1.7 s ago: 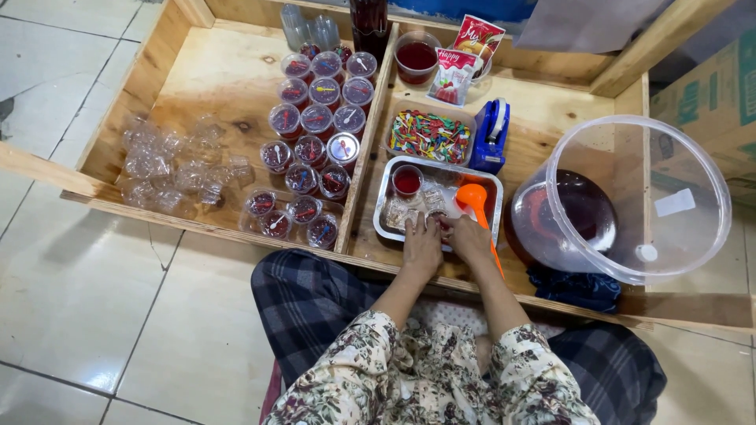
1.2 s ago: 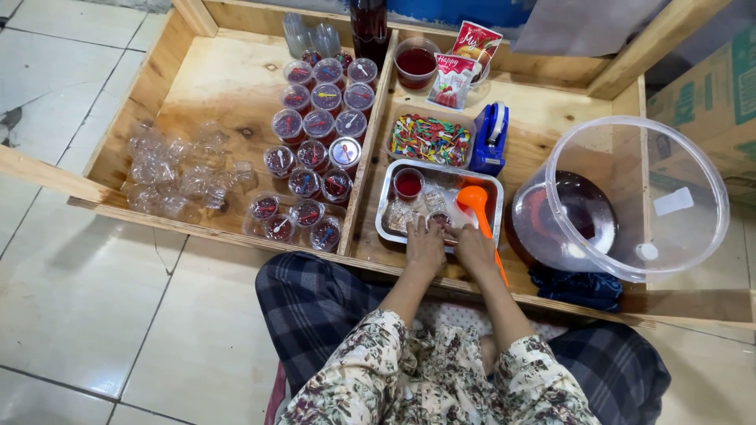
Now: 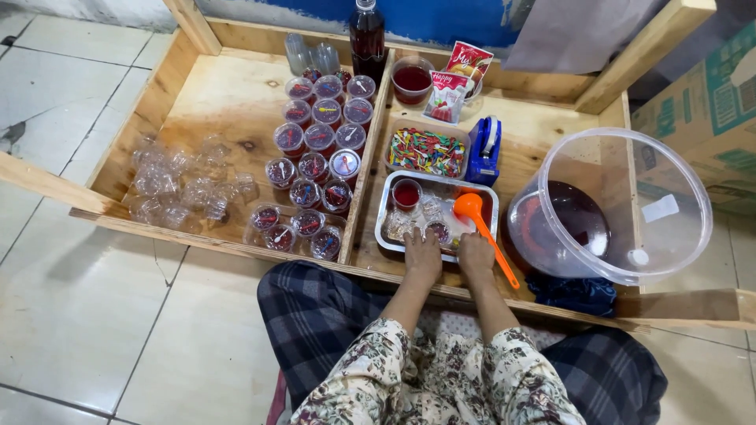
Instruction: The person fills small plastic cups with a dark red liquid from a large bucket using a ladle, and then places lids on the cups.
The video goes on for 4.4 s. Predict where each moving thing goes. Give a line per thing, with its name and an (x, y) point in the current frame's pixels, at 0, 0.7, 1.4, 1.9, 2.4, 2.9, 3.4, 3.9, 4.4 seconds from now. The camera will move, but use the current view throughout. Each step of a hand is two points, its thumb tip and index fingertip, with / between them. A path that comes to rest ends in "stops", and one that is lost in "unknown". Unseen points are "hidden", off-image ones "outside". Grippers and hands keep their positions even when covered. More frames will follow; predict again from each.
lidded cup with yellow spoon: (437, 234) (438, 234) (438, 234) (436, 219) (336, 216) (273, 239) (282, 240) (281, 240) (272, 240)
left hand: (431, 254)/(436, 237) (430, 249)/(435, 234) (432, 257)/(435, 242) (423, 230)/(419, 212) (331, 222)/(326, 211) (265, 246)/(265, 237) (273, 249)/(276, 243) (267, 247)/(275, 239) (260, 244)/(258, 236)
right hand: (465, 244)/(466, 244) (447, 232)/(448, 229) (449, 234)/(449, 226) (451, 222)/(452, 213) (350, 215)/(350, 205) (284, 243)/(281, 227) (294, 248)/(292, 237) (291, 249)/(289, 237) (297, 249)/(292, 236)

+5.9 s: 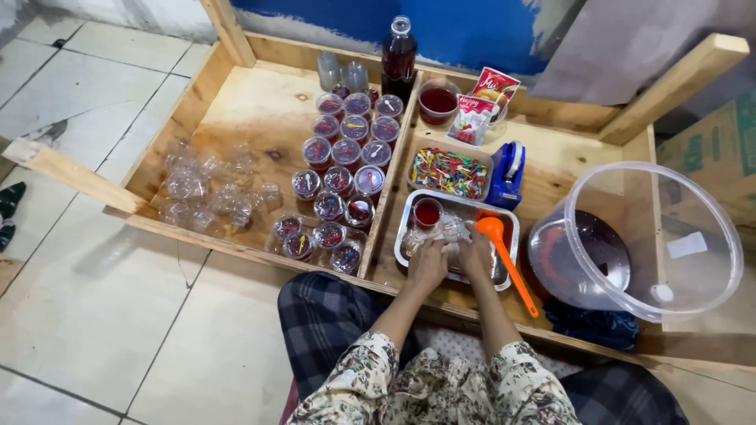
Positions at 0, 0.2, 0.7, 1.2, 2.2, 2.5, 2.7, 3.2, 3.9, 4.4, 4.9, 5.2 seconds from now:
clear cup with hinged lid: (452, 236) (453, 238) (480, 248) (489, 248) (471, 235) (494, 235) (497, 237) (495, 236) (495, 237) (494, 238) (501, 239) (509, 239)
orange plastic ladle: (499, 242) (499, 242) (499, 242) (499, 242) (592, 222) (626, 246) (586, 273) (585, 230) (583, 226) (569, 224) (562, 236) (579, 220)
left hand: (444, 255)/(448, 242) (447, 261)/(449, 247) (476, 230)/(460, 245) (500, 261)/(488, 246) (489, 246)/(468, 223) (505, 250)/(492, 226) (508, 251)/(491, 224) (506, 246)/(491, 227) (506, 249)/(492, 231) (507, 250)/(488, 232) (510, 245)/(496, 233) (509, 241)/(497, 228)
right hand: (461, 237)/(466, 225) (454, 236)/(453, 233) (492, 247)/(485, 242) (514, 269)/(512, 253) (597, 276)/(611, 250) (670, 283)/(656, 279) (609, 282)/(600, 274) (614, 233)/(607, 234) (601, 242)/(601, 241) (594, 243)/(591, 248) (585, 242)/(585, 244) (601, 240)/(601, 236)

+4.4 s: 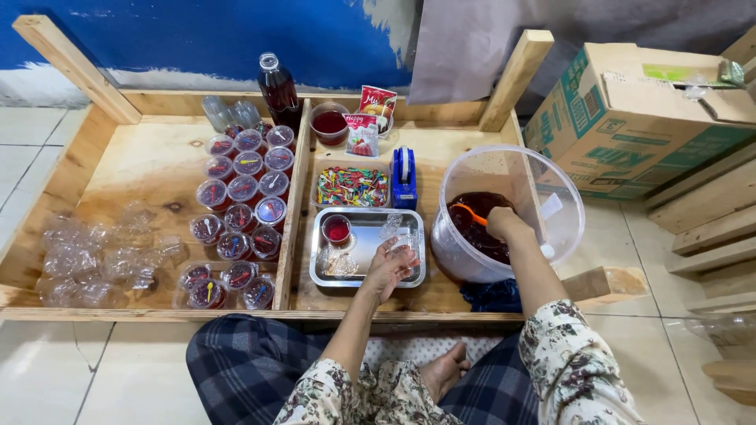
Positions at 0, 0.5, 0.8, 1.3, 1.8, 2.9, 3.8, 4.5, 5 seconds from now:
clear cup with hinged lid: (398, 244) (403, 244) (410, 243) (416, 232) (423, 228) (418, 226) (417, 229) stops
orange plastic ladle: (472, 215) (466, 227) (479, 209) (467, 225) (489, 235) (491, 224) (486, 228) (482, 206) (489, 216)
left hand: (413, 253)/(398, 240) (413, 248)/(403, 239) (411, 244)/(404, 234) (412, 232)/(409, 225) (418, 225)/(419, 218) (413, 224)/(415, 218) (411, 228)/(413, 223) stops
right hand: (494, 227)/(494, 232) (483, 229)/(485, 230) (498, 223)/(499, 219) (487, 232)/(486, 233) (500, 227)/(504, 227) (501, 222)/(509, 220) (500, 224)/(504, 222) (505, 218)/(503, 214) (522, 226)/(523, 232)

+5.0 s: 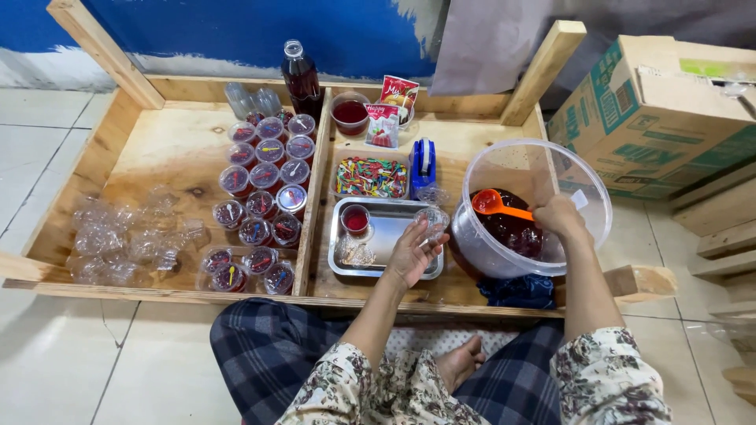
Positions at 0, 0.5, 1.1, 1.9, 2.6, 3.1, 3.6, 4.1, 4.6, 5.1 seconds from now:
orange plastic ladle: (504, 209) (519, 209) (490, 217) (467, 203) (517, 221) (504, 242) (521, 217) (489, 211) (471, 201) (461, 201)
left hand: (426, 223)/(426, 217) (435, 227)/(428, 212) (443, 222)/(432, 202) (441, 221)/(428, 203) (438, 225)/(425, 207) (433, 226)/(420, 210) (435, 226)/(425, 208) (438, 221)/(427, 202) (432, 222)/(419, 203) (426, 222)/(416, 207)
right hand: (538, 220)/(538, 226) (555, 227)/(553, 225) (542, 232)/(537, 228) (511, 232)/(501, 217) (557, 236)/(544, 227) (517, 245)/(513, 240) (577, 230)/(568, 228) (545, 224)/(540, 220) (512, 221)/(505, 212) (497, 229)/(492, 218)

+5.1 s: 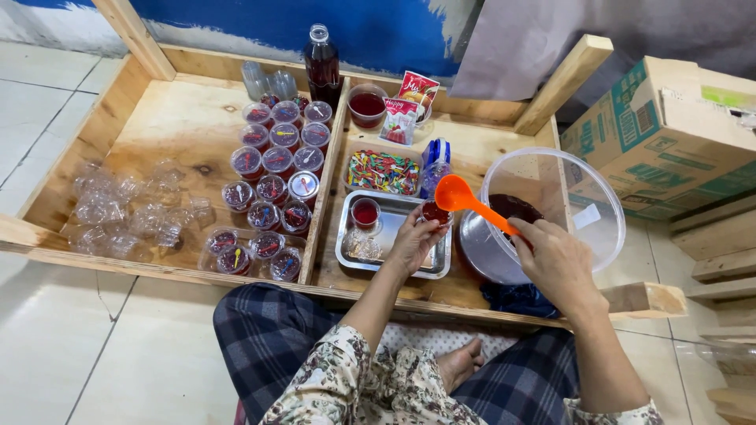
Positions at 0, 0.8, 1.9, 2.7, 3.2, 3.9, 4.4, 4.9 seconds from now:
clear cup with hinged lid: (435, 213) (430, 215) (405, 230) (410, 231) (408, 234) (401, 242) (404, 244) (405, 247)
orange plastic ladle: (476, 205) (517, 229) (439, 240) (435, 239) (431, 217) stops
left hand: (437, 223)/(427, 207) (434, 225)/(425, 209) (409, 237)/(398, 219) (411, 239)/(401, 219) (408, 241)/(399, 221) (394, 252)/(388, 235) (399, 252)/(394, 231) (402, 258)/(395, 234)
right hand: (513, 237)/(509, 225) (551, 270)/(547, 251) (454, 273)/(455, 262) (439, 235)/(439, 225) (413, 228)/(413, 219) (408, 242)/(406, 228) (407, 245)/(406, 230) (411, 253)/(405, 235)

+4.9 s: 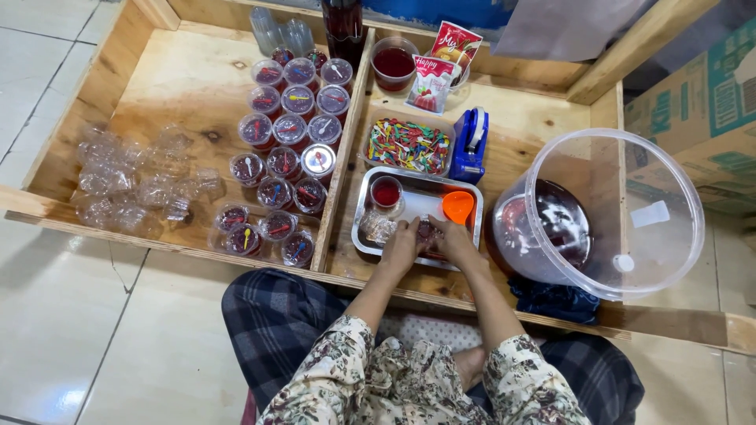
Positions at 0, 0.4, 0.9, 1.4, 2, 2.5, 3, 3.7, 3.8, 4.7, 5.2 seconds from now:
left hand: (424, 247)/(417, 219) (422, 247)/(417, 220) (425, 243)/(420, 224) (422, 236)/(422, 227) (419, 231)/(418, 223) (419, 231)/(418, 221) (417, 231)/(417, 223) (420, 231)/(419, 223) (420, 230)/(419, 223) (418, 224)/(417, 221) (416, 222)/(416, 222)
right hand: (433, 240)/(428, 220) (430, 245)/(428, 223) (434, 226)/(430, 218) (439, 223)/(439, 223) (435, 226)/(437, 222) (430, 236)/(432, 230) (437, 231)/(435, 216) (432, 233)/(424, 218) (432, 231)/(423, 216) (439, 240)/(428, 214) (440, 242)/(427, 216)

